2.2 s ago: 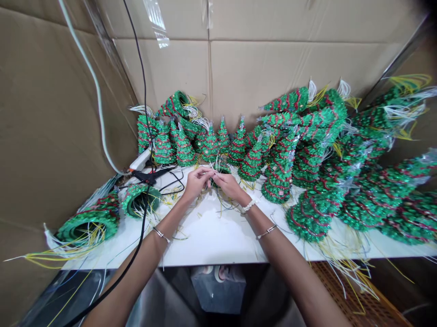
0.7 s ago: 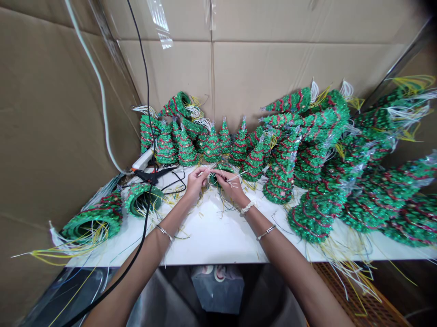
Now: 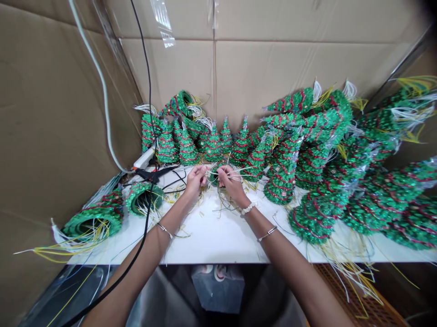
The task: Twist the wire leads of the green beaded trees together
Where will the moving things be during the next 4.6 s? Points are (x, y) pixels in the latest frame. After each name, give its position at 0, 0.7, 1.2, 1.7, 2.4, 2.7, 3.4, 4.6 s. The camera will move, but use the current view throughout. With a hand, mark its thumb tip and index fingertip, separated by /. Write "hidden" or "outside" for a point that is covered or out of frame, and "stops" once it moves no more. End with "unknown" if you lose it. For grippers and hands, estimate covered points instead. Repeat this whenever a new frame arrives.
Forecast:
left hand: (208, 167)/(205, 169) (213, 170)/(211, 172) (211, 168)/(209, 170) (211, 169)/(210, 171) (211, 168)/(211, 169) (207, 167)/(207, 169) (212, 169)/(214, 170) (213, 169)/(214, 171)
right hand: (220, 169)/(216, 172) (214, 176)/(214, 186) (218, 172)/(216, 173) (217, 175)/(211, 172) (215, 176)/(211, 174) (216, 173)/(214, 174) (216, 173)/(216, 174) (215, 173)/(212, 174)

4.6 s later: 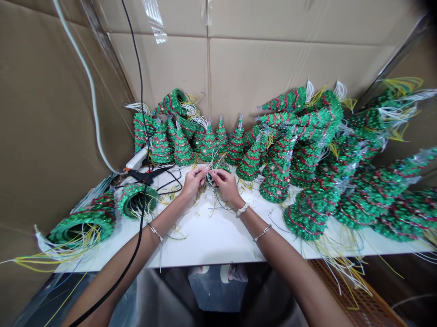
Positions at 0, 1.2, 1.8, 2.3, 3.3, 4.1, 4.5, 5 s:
left hand: (209, 170)/(209, 171) (220, 161)/(218, 164) (212, 168)/(211, 170) stops
right hand: (211, 173)/(208, 174) (219, 168)/(218, 169) (215, 170)/(213, 172) (214, 174)/(214, 181) (214, 172)/(214, 178) (214, 174)/(216, 182) stops

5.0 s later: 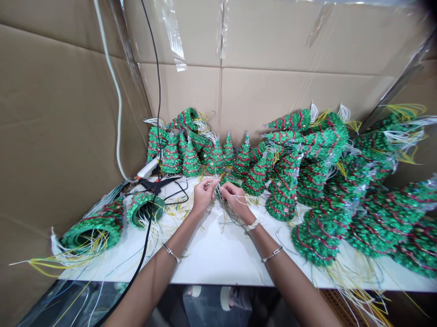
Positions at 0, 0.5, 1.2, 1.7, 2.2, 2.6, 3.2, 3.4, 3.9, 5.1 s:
left hand: (218, 180)/(219, 181) (218, 180)/(218, 181) (217, 180)/(218, 181) (216, 180)/(217, 181) (217, 180)/(218, 180) (216, 180)/(216, 182) (218, 181)/(217, 183) (218, 182)/(218, 182) (211, 179)/(210, 180) (215, 180)/(215, 180)
right hand: (221, 189)/(223, 197) (221, 188)/(222, 196) (221, 189)/(221, 195) (221, 189)/(221, 195) (221, 185)/(219, 188) (219, 189)/(215, 183) (221, 190)/(214, 183) (221, 190)/(213, 184) (223, 183)/(221, 185) (222, 186)/(224, 185)

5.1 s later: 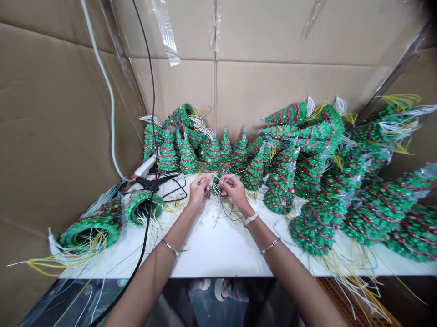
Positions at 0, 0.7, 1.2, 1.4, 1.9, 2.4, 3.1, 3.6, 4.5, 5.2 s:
left hand: (213, 176)/(212, 176) (217, 178)/(215, 179) (213, 177)/(213, 178) (215, 178)/(215, 179) (220, 181)/(219, 181) (218, 178)/(218, 180) (212, 177)/(213, 178) (217, 178)/(217, 179) stops
right hand: (220, 181)/(221, 181) (218, 183)/(215, 183) (224, 178)/(219, 181) (222, 178)/(221, 185) (220, 183)/(222, 192) (221, 178)/(221, 183) (223, 177)/(220, 178) (223, 178)/(222, 179) (221, 179)/(220, 180) (219, 183)/(217, 183)

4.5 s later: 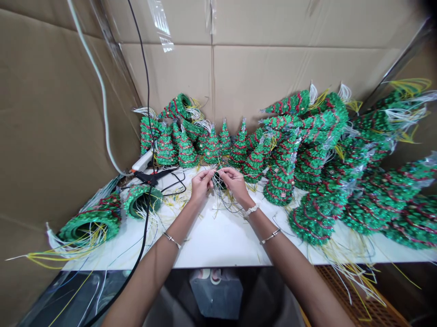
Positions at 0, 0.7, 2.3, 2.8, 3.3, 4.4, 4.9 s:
right hand: (220, 171)/(219, 173) (218, 176)/(216, 176) (219, 178)/(213, 175) (220, 181)/(212, 175) (219, 181)/(212, 175) (219, 173)/(214, 171) (215, 175)/(216, 175)

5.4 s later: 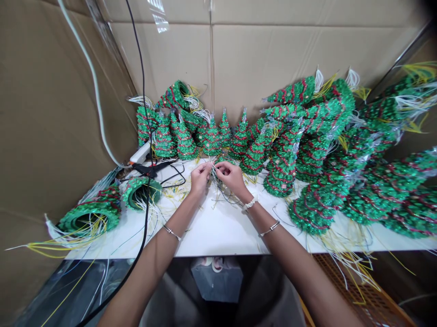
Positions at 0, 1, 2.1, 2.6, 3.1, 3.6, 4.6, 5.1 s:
green beaded tree with white wire leads: (216, 172) (218, 170) (218, 170) (220, 171) (221, 171) (220, 170) (226, 167) (225, 170)
right hand: (216, 170)/(214, 169) (225, 158)/(221, 157) (216, 170)/(211, 168) (214, 171)/(217, 179) (213, 173)/(215, 180) (213, 172)/(212, 179) stops

